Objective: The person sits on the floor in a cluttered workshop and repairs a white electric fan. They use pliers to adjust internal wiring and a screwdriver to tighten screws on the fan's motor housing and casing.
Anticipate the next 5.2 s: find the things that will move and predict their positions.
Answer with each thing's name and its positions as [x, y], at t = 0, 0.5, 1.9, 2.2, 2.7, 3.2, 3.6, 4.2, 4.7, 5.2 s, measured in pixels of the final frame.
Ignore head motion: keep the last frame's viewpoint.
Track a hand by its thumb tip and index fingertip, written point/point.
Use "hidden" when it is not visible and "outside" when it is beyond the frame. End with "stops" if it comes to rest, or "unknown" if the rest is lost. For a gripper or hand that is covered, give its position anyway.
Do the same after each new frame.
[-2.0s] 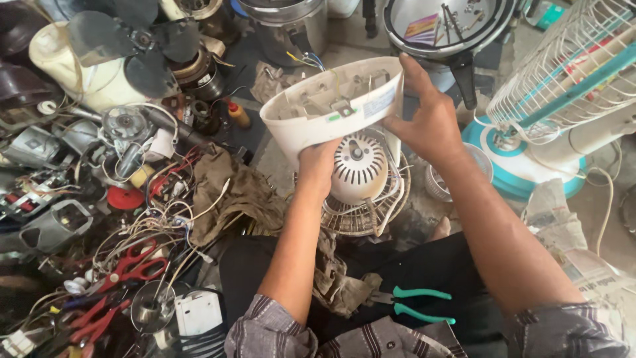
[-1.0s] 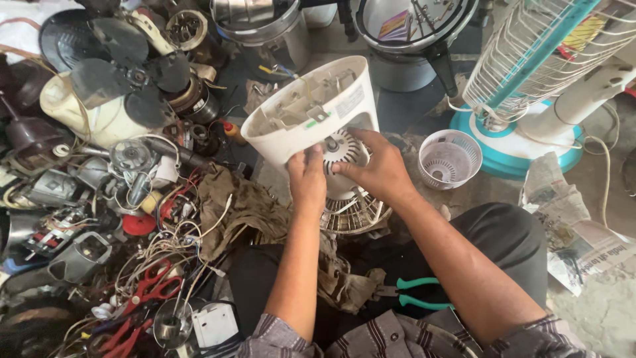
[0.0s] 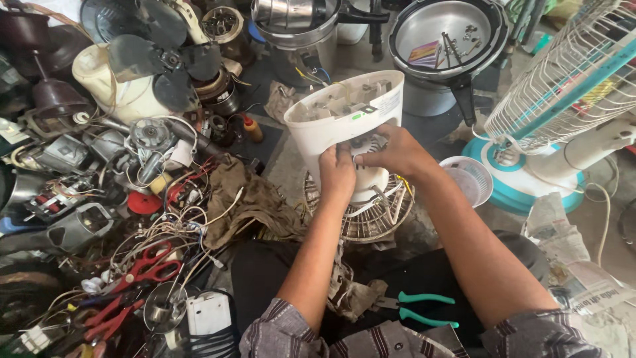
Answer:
white electric fan body: [352, 137] [351, 138] [350, 133] [351, 133] [349, 134] [347, 136] [348, 136] [352, 135] [345, 129] [342, 125]
left hand: [345, 143]/[350, 134] [344, 147]/[349, 142] [334, 131]/[336, 131] [336, 134]/[336, 134] [334, 131]/[336, 129] [333, 135]/[332, 133] [337, 136]/[335, 133] [337, 135]/[335, 129] [327, 123]/[328, 122] [329, 122]/[329, 119]
right hand: [359, 163]/[360, 140] [360, 165]/[360, 140] [362, 161]/[363, 138] [362, 161]/[365, 135] [362, 160]/[363, 141] [359, 162]/[365, 142] [361, 160]/[366, 138] [363, 157]/[367, 138] [354, 143]/[362, 132] [352, 138]/[363, 119]

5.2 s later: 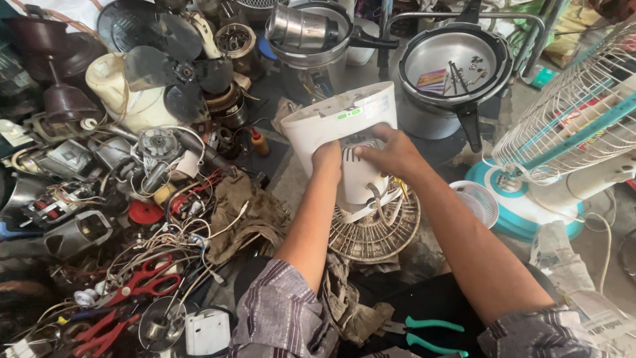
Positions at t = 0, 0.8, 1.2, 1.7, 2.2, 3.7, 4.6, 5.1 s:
white electric fan body: [348, 141] [348, 143] [348, 146] [346, 144] [344, 142] [323, 142] [318, 150] [322, 153]
yellow screwdriver: [400, 187] hidden hidden hidden hidden [386, 331] [365, 311] [377, 315]
left hand: [335, 139]/[335, 137] [336, 131]/[333, 129] [336, 130]/[333, 127] [334, 130]/[332, 127] [336, 131]/[334, 129] [313, 126]/[313, 125] [305, 136]/[305, 133] [311, 138]/[315, 134]
right hand: [357, 151]/[368, 135] [351, 151]/[367, 135] [350, 153]/[362, 136] [349, 153]/[358, 137] [354, 151]/[362, 135] [388, 337]/[379, 320] [387, 308]/[380, 298] [553, 270]/[550, 261]

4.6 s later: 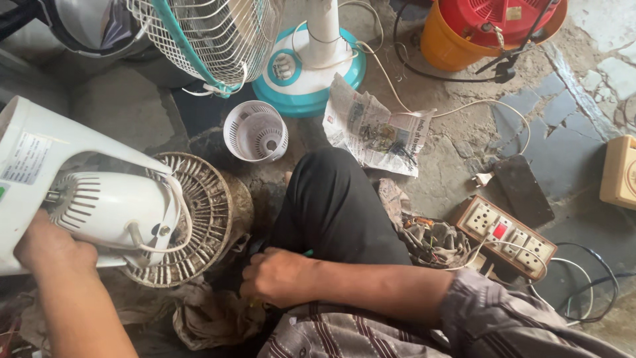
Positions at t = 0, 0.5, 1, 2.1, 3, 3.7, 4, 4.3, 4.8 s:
white electric fan body: [70, 194] [69, 200] [68, 200] [112, 164] [110, 167] [107, 161] [114, 162] [66, 169] [83, 183]
yellow screwdriver: [254, 300] [272, 285] stops
small metal washer: hidden hidden hidden [127, 204] [99, 176] [106, 170] hidden hidden hidden
left hand: [22, 200]/[27, 189] [22, 203]/[32, 187] [27, 203]/[33, 193] [79, 175]/[75, 170] [58, 163]/[65, 157] [60, 158]/[64, 151] [53, 151]/[55, 143] [25, 164]/[33, 153] [38, 187]/[62, 171]
right hand: [257, 300]/[245, 295] [377, 126]/[373, 119] [382, 117]/[378, 116] [136, 207]/[127, 193] [111, 170]/[106, 172] [118, 167]/[114, 169] [222, 216]/[222, 221] [364, 223]/[358, 220] [419, 163]/[422, 158]

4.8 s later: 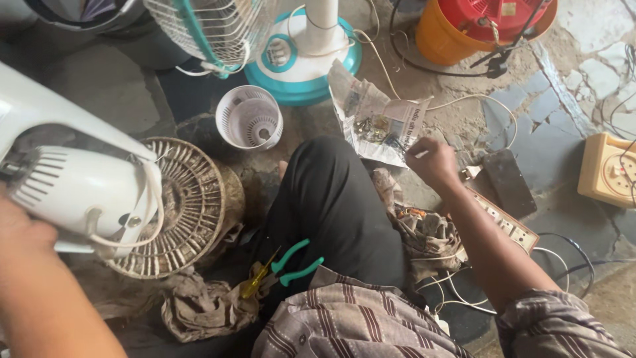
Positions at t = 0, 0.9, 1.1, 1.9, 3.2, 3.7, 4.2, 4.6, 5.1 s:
white electric fan body: [55, 174] [56, 180] [58, 181] [54, 181] [74, 150] [72, 148] [86, 140] [97, 125] [105, 112]
small metal screw: hidden hidden hidden hidden hidden [46, 144] [30, 145] [35, 167] [55, 162]
left hand: [3, 178]/[31, 161] outside/[29, 174] outside/[27, 172] outside/[24, 168] [10, 156]/[18, 156] [21, 146]/[21, 141] [34, 141]/[32, 131] [54, 129]/[55, 118] [77, 115]/[88, 107]
right hand: [408, 157]/[411, 153] [392, 149]/[392, 139] [388, 141]/[384, 125] [381, 130]/[378, 118] [306, 105]/[307, 105] [50, 148]/[58, 139] [38, 151]/[47, 140] [36, 170]/[44, 162] [57, 163]/[67, 154]

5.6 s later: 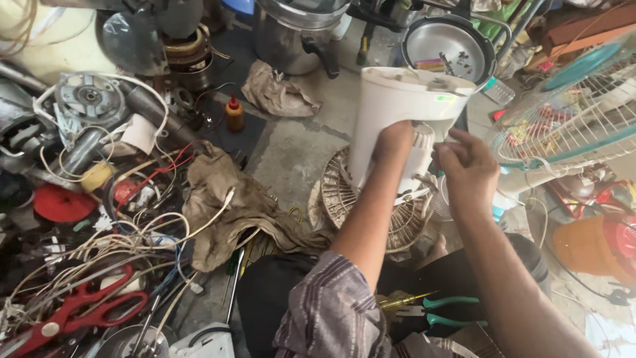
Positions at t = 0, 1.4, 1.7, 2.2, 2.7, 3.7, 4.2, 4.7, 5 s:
small metal screw: [444, 137] [432, 129] [426, 126] [427, 131] [424, 128] [422, 129] hidden hidden hidden
left hand: [403, 115]/[402, 121] [416, 119]/[414, 121] [416, 119]/[414, 121] [415, 120]/[414, 122] [419, 115]/[415, 115] [419, 116]/[414, 113] [417, 116]/[412, 113] [412, 114]/[407, 111] [411, 114]/[407, 113]
right hand: [446, 150]/[449, 139] [437, 139]/[444, 134] [436, 137]/[434, 130] [436, 148]/[428, 139] [435, 139]/[425, 132] stops

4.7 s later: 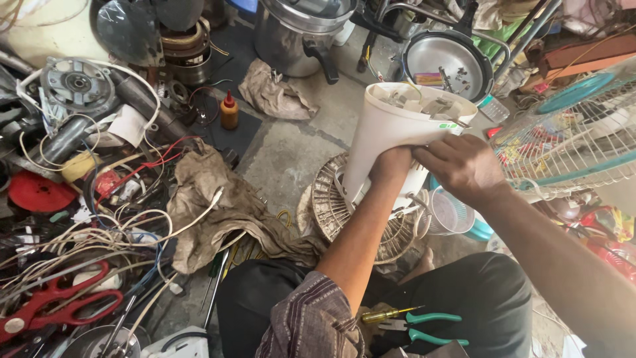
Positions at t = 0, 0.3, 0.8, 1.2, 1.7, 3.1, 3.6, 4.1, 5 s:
white electric fan body: [402, 141] [402, 140] [398, 140] [392, 140] [391, 141] [388, 154] [386, 148] [382, 146] [370, 141]
left hand: [408, 131]/[403, 128] [407, 131]/[403, 130] [405, 136]/[401, 137] [398, 135]/[395, 134] [394, 135]/[391, 133] [395, 148]/[382, 132] [381, 147]/[374, 134] [378, 141]/[371, 134] [370, 133]/[363, 127]
right hand: [430, 164]/[420, 154] [431, 163]/[420, 152] [430, 159]/[419, 151] [433, 166]/[417, 153] [426, 164]/[414, 155] [417, 152]/[446, 134] [424, 143]/[444, 99] [418, 138]/[435, 95] [402, 140]/[394, 130]

